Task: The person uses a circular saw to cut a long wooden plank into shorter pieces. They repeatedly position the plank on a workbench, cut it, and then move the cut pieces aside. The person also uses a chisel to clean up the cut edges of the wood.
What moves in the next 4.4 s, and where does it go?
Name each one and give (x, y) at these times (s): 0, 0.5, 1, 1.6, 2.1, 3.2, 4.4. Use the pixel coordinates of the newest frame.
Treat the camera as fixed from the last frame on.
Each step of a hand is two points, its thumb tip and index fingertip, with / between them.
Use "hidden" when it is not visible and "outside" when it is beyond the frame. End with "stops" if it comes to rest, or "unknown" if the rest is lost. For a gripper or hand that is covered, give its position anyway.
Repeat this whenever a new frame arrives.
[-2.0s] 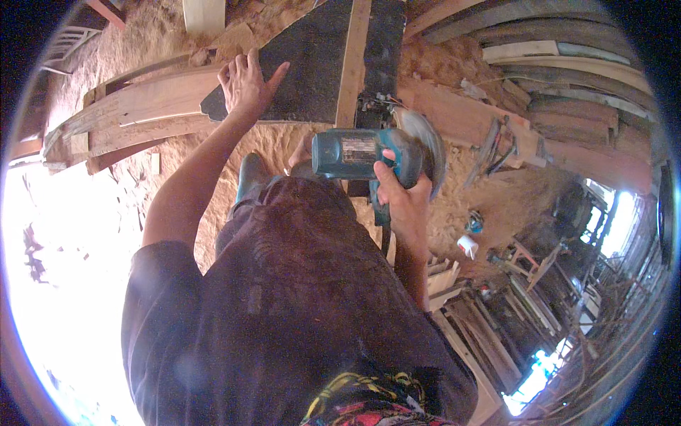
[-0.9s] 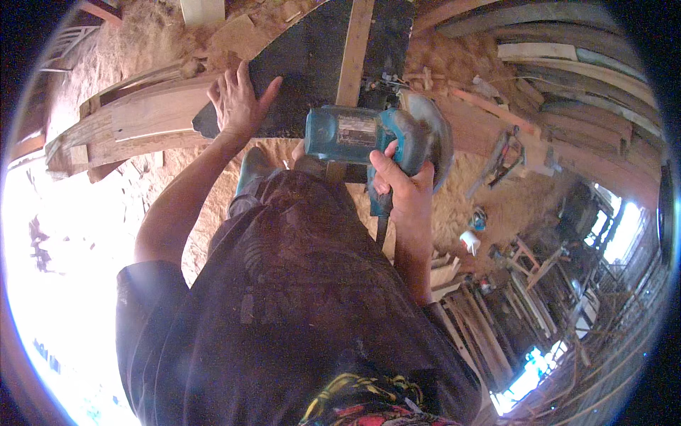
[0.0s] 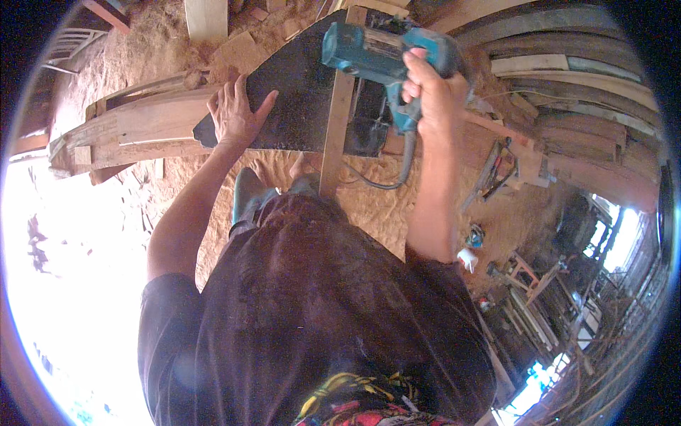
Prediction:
teal circular saw: (398, 59) (477, 132) (461, 142) stops
black triangular saw guide with wooden handle: (311, 94) (311, 94) (311, 94) (311, 94) (311, 94) (319, 88) (553, 264)
stack of wooden boards: (181, 115) (181, 115) (181, 115) (181, 115) (181, 115) (181, 115) (272, 120)
left hand: (273, 95)/(241, 73) (268, 94)/(235, 73) (260, 93)/(231, 72) (262, 92)/(233, 73) (268, 92)/(239, 74) (271, 92)/(242, 69) (279, 146)/(296, 92)
right hand: (407, 56)/(415, 56) (473, 132)/(479, 130) (451, 138)/(463, 143) (382, 132)/(408, 133) (375, 129)/(393, 138) (311, 156)/(324, 156) (516, 274)/(510, 264)

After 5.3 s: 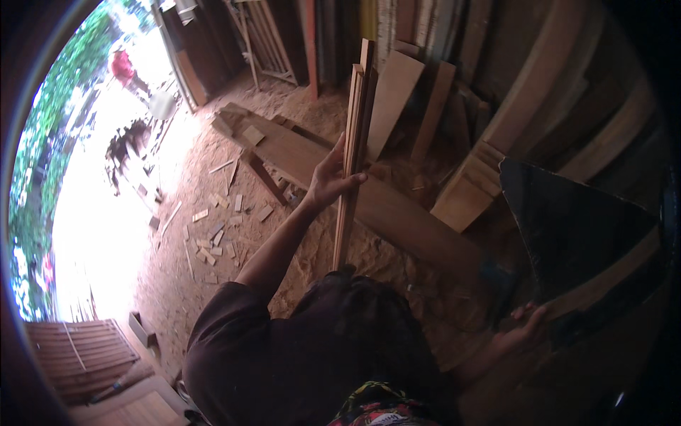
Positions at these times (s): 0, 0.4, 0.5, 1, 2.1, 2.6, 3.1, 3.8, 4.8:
black triangular saw guide with wooden handle: (585, 245) (543, 187) (534, 176) (512, 161) (553, 237) (555, 249) (481, 238) (409, 204) (411, 201)
stack of wooden boards: (352, 160) (266, 154) (256, 155) (246, 161) (354, 176) (396, 199) (414, 185) stops
left hand: (364, 178)/(344, 135) (299, 165)/(272, 139) (291, 165)/(263, 142) (282, 165)/(253, 147) (259, 143)/(277, 134) (313, 169)/(323, 167) (316, 181)/(316, 189) (362, 181)/(363, 171) (365, 179)/(365, 174)
right hand: (546, 303)/(543, 297) (527, 250)/(516, 250) (521, 239)/(509, 241) (504, 223)/(494, 228) (535, 290)/(530, 288) (534, 296)/(530, 295) (479, 279)/(469, 282) (402, 243)/(386, 252) (404, 241)/(389, 249)

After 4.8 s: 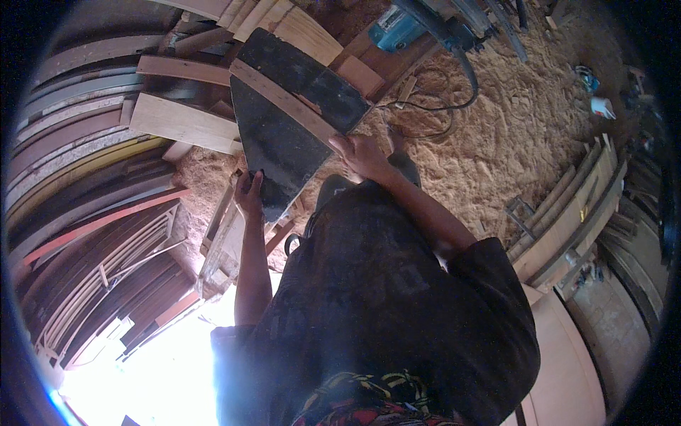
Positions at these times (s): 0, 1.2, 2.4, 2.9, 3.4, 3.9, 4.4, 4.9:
teal circular saw: (426, 21) (426, 21) (426, 21) (426, 21) (426, 11) (434, 102) (377, 146) (353, 131)
left hand: (258, 172)/(253, 168) (260, 171)/(252, 167) (270, 160)/(250, 170) (272, 157)/(251, 170) (271, 160)/(250, 170) (272, 153)/(247, 162) (278, 148)/(250, 151) (280, 151)/(253, 152)
right hand: (332, 139)/(342, 153) (332, 139)/(343, 154) (338, 146)/(347, 158) (424, 29)/(443, 12) (399, 16)/(423, 17) (438, 108)/(440, 92) (372, 166)/(375, 153) (349, 151)/(361, 146)

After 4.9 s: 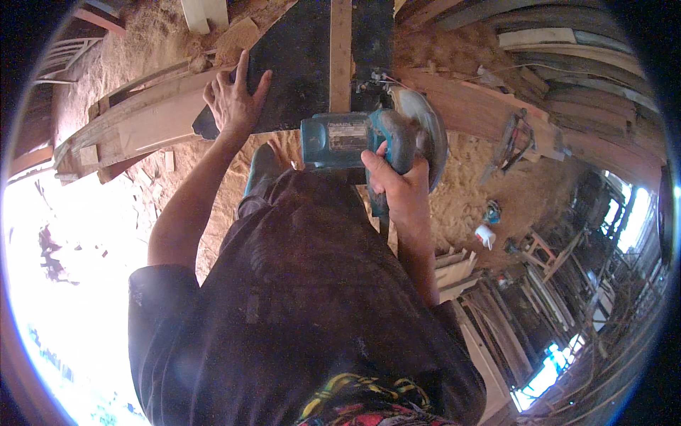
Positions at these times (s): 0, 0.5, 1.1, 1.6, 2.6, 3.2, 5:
teal circular saw: (379, 138) (379, 117) (381, 79) (435, 38) (477, 112) stops
black triangular saw guide with wooden handle: (313, 68) (313, 68) (313, 68) (313, 68) (313, 68) (313, 68) (560, 87)
stack of wooden boards: (179, 117) (179, 117) (179, 117) (179, 117) (179, 117) (179, 117) (220, 123)
left hand: (268, 75)/(243, 52) (269, 78)/(244, 53) (269, 80)/(244, 55) (265, 74)/(241, 50) (252, 77)/(229, 54) (255, 73)/(231, 51) (299, 109)/(292, 66)
right hand: (367, 152)/(377, 156) (368, 131)/(380, 135) (367, 78)/(383, 83) (446, 35)/(450, 33) (465, 99)/(474, 109) (398, 102)/(419, 95) (529, 165)/(519, 162)

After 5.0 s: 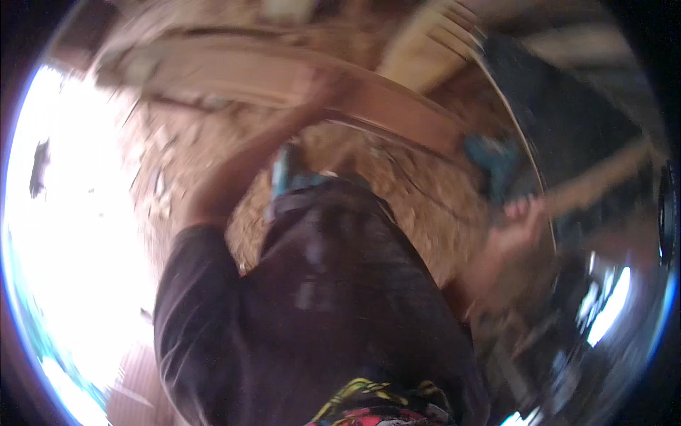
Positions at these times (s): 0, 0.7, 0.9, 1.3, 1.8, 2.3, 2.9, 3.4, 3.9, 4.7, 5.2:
black triangular saw guide with wooden handle: (569, 144) (555, 250) (560, 242) (554, 245) (532, 249) (413, 101) (379, 73) (378, 71) (383, 75) (390, 86) (390, 86)
stack of wooden boards: (303, 85) (328, 86) (338, 75) (356, 74) (358, 77) (283, 54) stops
left hand: (357, 114)/(366, 76) (304, 106)/(327, 65) (306, 93)/(323, 60) (322, 71)/(325, 57) (319, 92)/(349, 46) (302, 38)/(307, 34) (311, 51)/(304, 45) (304, 48)/(299, 45) (309, 53)/(306, 48) (359, 104)/(369, 72) (369, 105)/(379, 73)
right hand: (537, 203)/(530, 201) (515, 271)/(511, 268) (519, 268)/(514, 263) (513, 273)/(511, 268) (490, 282)/(486, 278) (394, 167)/(382, 172) (380, 127)/(361, 133) (372, 125)/(357, 127) (380, 127)/(362, 127) (488, 170)/(509, 179) (508, 172)/(507, 174)

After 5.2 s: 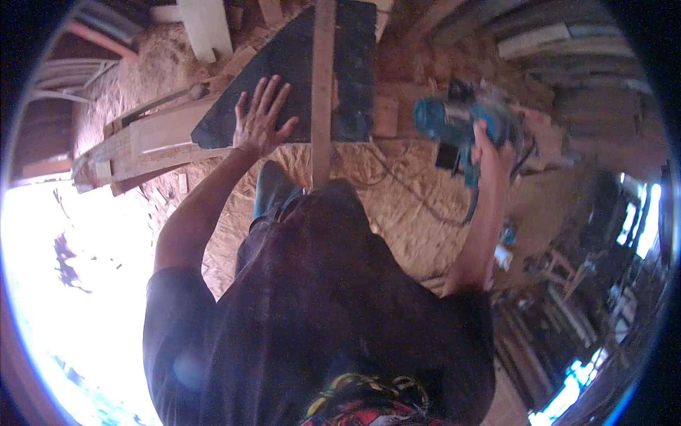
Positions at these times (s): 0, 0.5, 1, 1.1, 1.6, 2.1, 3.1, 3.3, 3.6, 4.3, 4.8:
teal circular saw: (470, 122) (373, 190) (352, 175) (350, 166) (350, 146) (349, 126) (425, 52) (462, 86) (471, 114) (460, 114) (467, 119)
right hand: (477, 123)/(479, 125) (376, 201)/(388, 189) (345, 189)/(355, 187) (344, 184)/(356, 181) (342, 166)/(355, 161) (342, 143)/(357, 141) (438, 50)/(448, 44) (463, 86)/(470, 83) (465, 111)/(478, 114) (440, 101)/(459, 105) (432, 110)/(464, 103)

